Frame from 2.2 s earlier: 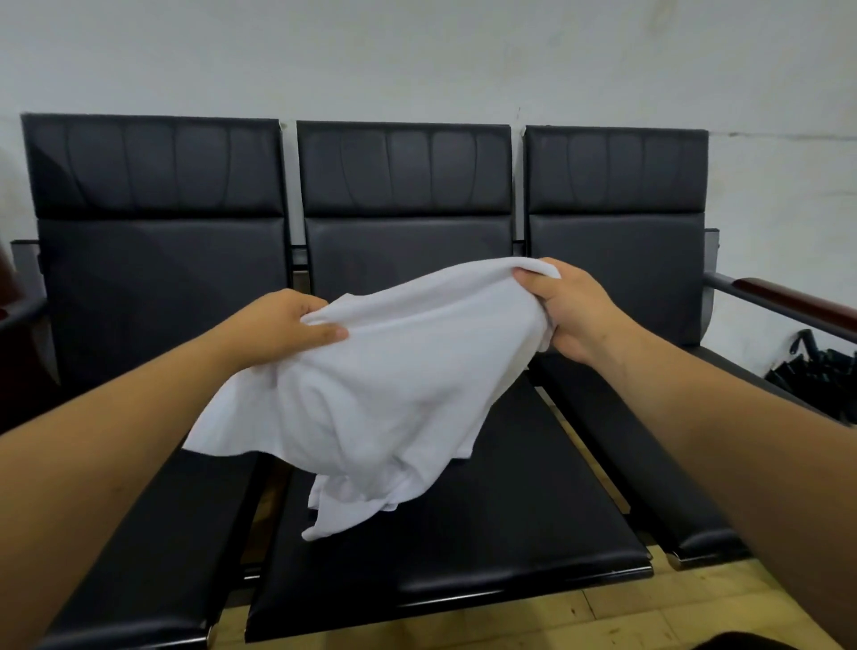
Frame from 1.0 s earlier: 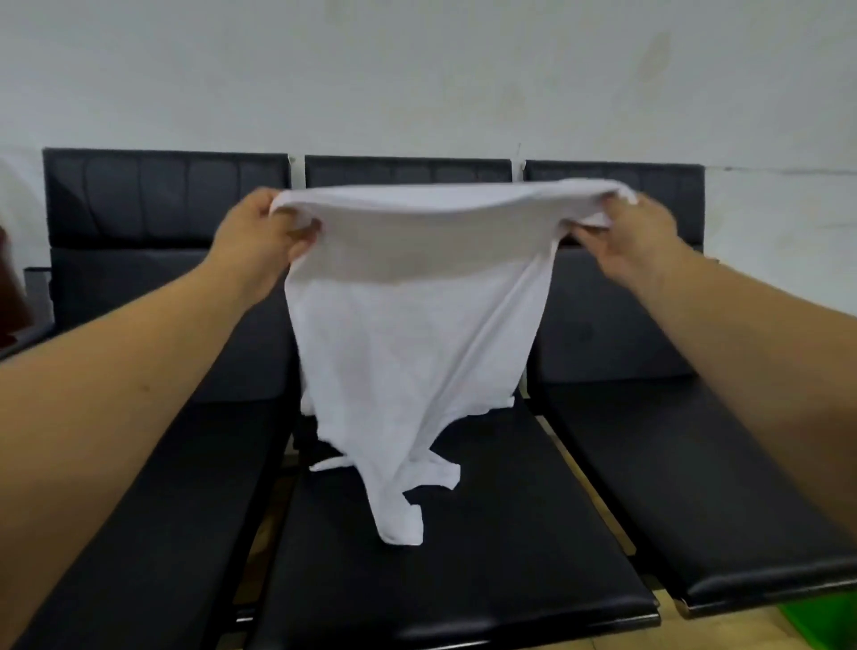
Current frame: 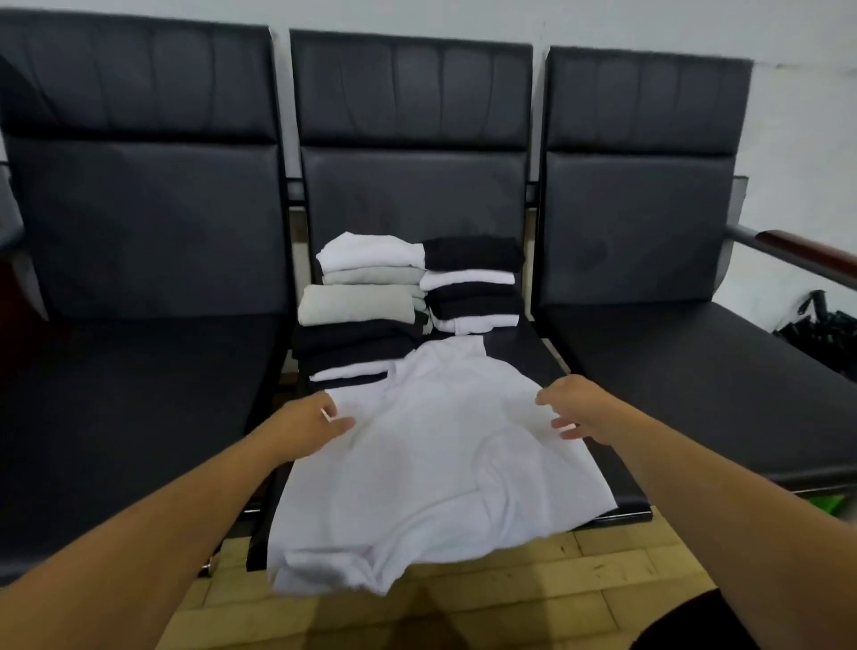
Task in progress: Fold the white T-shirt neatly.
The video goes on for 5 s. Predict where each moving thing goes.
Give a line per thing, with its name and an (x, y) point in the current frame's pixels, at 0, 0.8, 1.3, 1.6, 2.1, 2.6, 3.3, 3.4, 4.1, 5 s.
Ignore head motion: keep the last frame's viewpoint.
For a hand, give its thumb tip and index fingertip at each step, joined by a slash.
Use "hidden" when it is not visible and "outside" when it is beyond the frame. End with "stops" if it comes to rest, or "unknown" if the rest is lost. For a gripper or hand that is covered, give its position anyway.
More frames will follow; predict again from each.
white T-shirt: (435, 462) (429, 461) (427, 426) (431, 389) (424, 364) (428, 253) (411, 426) (411, 464) (418, 457) (407, 447)
left hand: (356, 421)/(334, 419) (346, 377)/(350, 382) (314, 287)/(311, 289) (290, 220)/(289, 221) (280, 222)/(278, 226) (235, 140)/(225, 122) (244, 383)/(243, 383) (256, 418)/(258, 420) (318, 420)/(287, 430) (322, 378)/(304, 372)
right hand: (536, 401)/(539, 403) (543, 375)/(536, 379) (580, 298)/(565, 300) (587, 247)/(582, 251) (574, 245)/(573, 239) (606, 151)/(610, 151) (552, 372)/(557, 367) (552, 402)/(547, 399) (487, 397)/(493, 385) (396, 444)/(391, 427)

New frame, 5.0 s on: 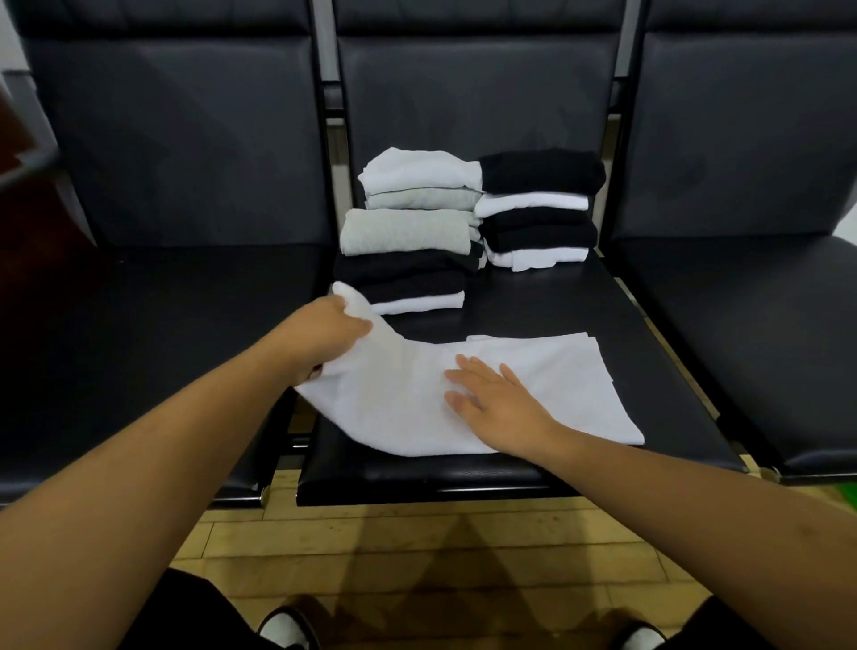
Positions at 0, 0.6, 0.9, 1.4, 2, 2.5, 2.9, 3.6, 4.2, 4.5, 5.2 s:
white T-shirt: (462, 391) (537, 398) (539, 395) (542, 390) (530, 386) (506, 362) (466, 296) (408, 191) (399, 218) (404, 228) (343, 200)
stack of gray, black and white folded shirts: (407, 259) (407, 259) (407, 259) (407, 259) (407, 259) (407, 259) (407, 259) (407, 259) (411, 261) (421, 274) (364, 278)
left hand: (368, 312)/(348, 304) (494, 349)/(481, 359) (482, 370)/(453, 368) (496, 376)/(483, 370) (489, 349)/(489, 361) (500, 313)/(513, 329) (453, 265)/(460, 265) (364, 179)/(360, 191) (356, 214)/(316, 250) (371, 205)/(384, 253) (314, 163)/(332, 212)
right hand: (450, 389)/(444, 368) (548, 375)/(563, 369) (600, 352)/(601, 361) (595, 349)/(596, 343) (526, 375)/(524, 370) (510, 341)/(490, 337) (503, 305)/(486, 310) (451, 168)/(452, 151) (381, 196)/(409, 201) (377, 206)/(398, 238) (334, 150)/(358, 216)

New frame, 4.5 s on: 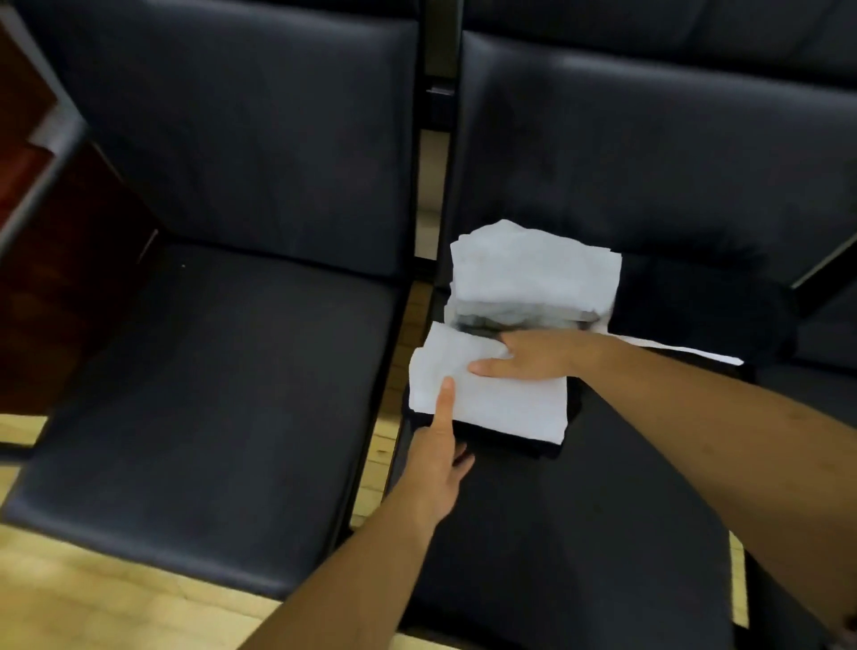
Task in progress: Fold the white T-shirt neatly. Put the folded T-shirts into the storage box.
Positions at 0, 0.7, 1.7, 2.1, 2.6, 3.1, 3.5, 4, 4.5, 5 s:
white T-shirt: (490, 386) (422, 431) hidden hidden hidden hidden outside outside outside hidden
stack of gray, black and white folded shirts: (495, 436) (431, 557) hidden hidden hidden hidden outside outside outside hidden
left hand: (455, 379)/(460, 407) (393, 374)/(407, 390) unknown
right hand: (463, 366)/(481, 351) (421, 378)/(437, 394) unknown

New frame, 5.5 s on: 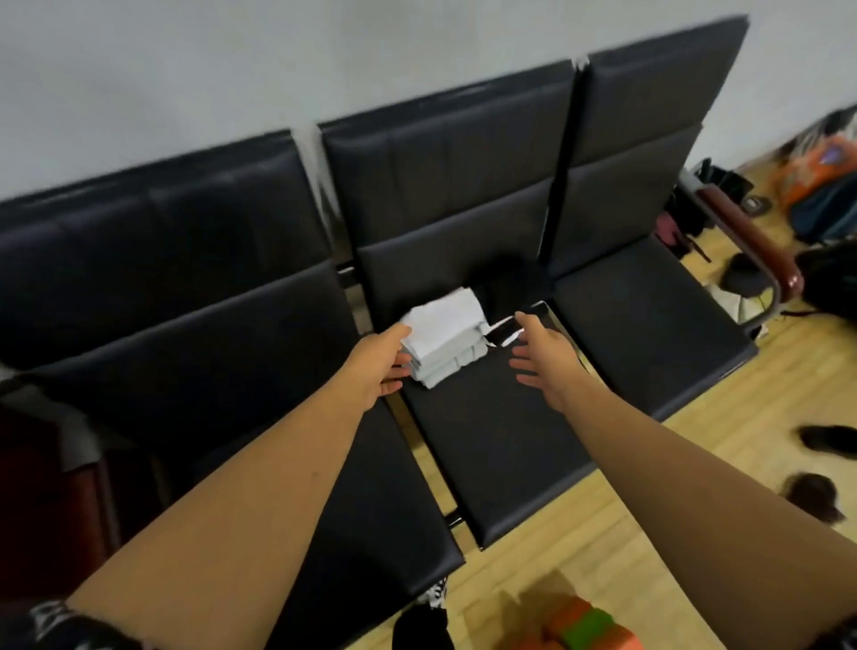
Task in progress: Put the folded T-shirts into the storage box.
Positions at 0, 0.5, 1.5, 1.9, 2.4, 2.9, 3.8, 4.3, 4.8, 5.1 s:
stack of white and gray folded shirts: (445, 336) (436, 336) (427, 362) (430, 367) (427, 386) (287, 365) hidden outside outside outside
left hand: (411, 329)/(410, 349) (418, 309)/(412, 338) (409, 351)/(414, 361) (409, 356)/(410, 367) (403, 366)/(398, 377) (198, 359)/(221, 357) unknown
right hand: (515, 315)/(512, 339) (465, 306)/(480, 339) (444, 348)/(445, 361) (439, 333)/(455, 347) (442, 362)/(443, 377) (314, 336)/(325, 341) unknown

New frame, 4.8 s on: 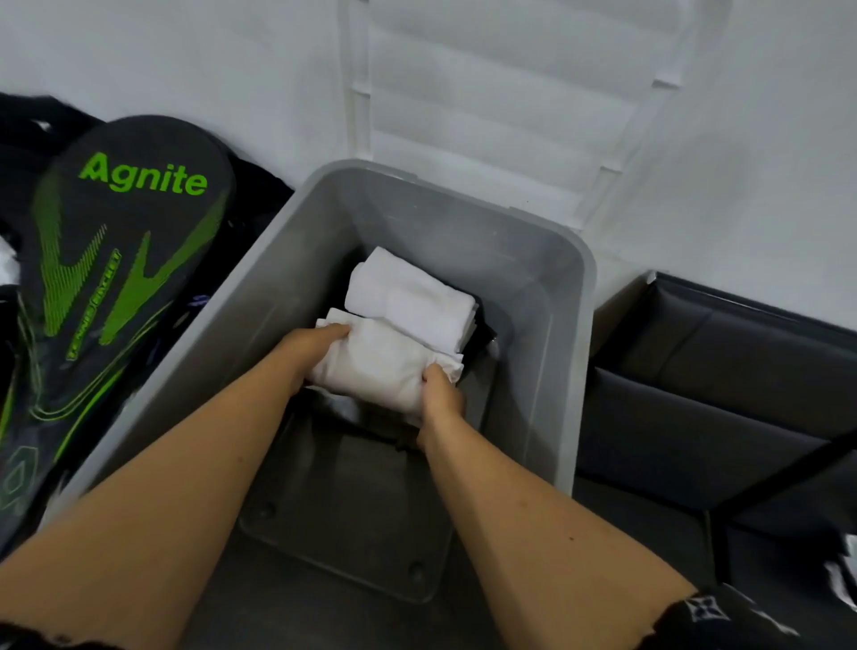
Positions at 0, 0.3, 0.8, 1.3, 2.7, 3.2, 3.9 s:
stack of black and white folded shirts: (844, 570) (844, 570) (844, 570) (844, 570) (822, 590) (845, 598) (829, 438)
left hand: (351, 323)/(340, 338) (351, 289)/(341, 310) (854, 334)/(842, 358) outside outside outside outside
right hand: (418, 365)/(424, 380) (452, 314)/(455, 328) outside outside outside outside outside

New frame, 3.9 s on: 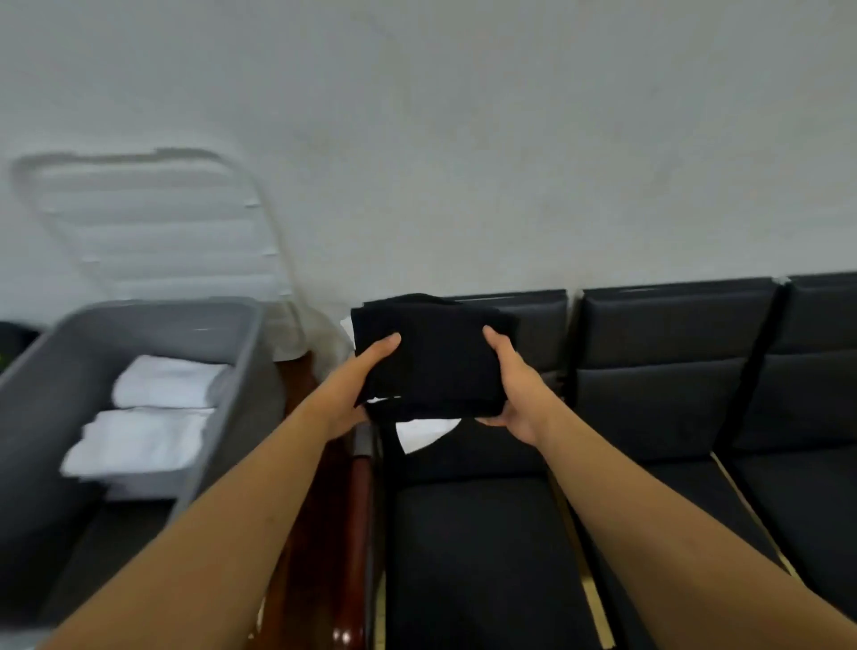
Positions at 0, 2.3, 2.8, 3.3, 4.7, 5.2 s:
stack of black and white folded shirts: (431, 362) (156, 537) (146, 544) (146, 530) (141, 506) (141, 506)
white plastic box lid: (161, 230) (161, 230) (161, 230) (161, 230) (164, 244) (97, 271)
left hand: (404, 337)/(405, 345) (27, 538)/(61, 518) (15, 547)/(45, 538) (17, 526)/(37, 524) outside/(0, 187) unknown
right hand: (481, 329)/(477, 351) (124, 496)/(155, 505) (108, 525)/(131, 525) (114, 501)/(136, 505) (204, 150)/(252, 184) unknown

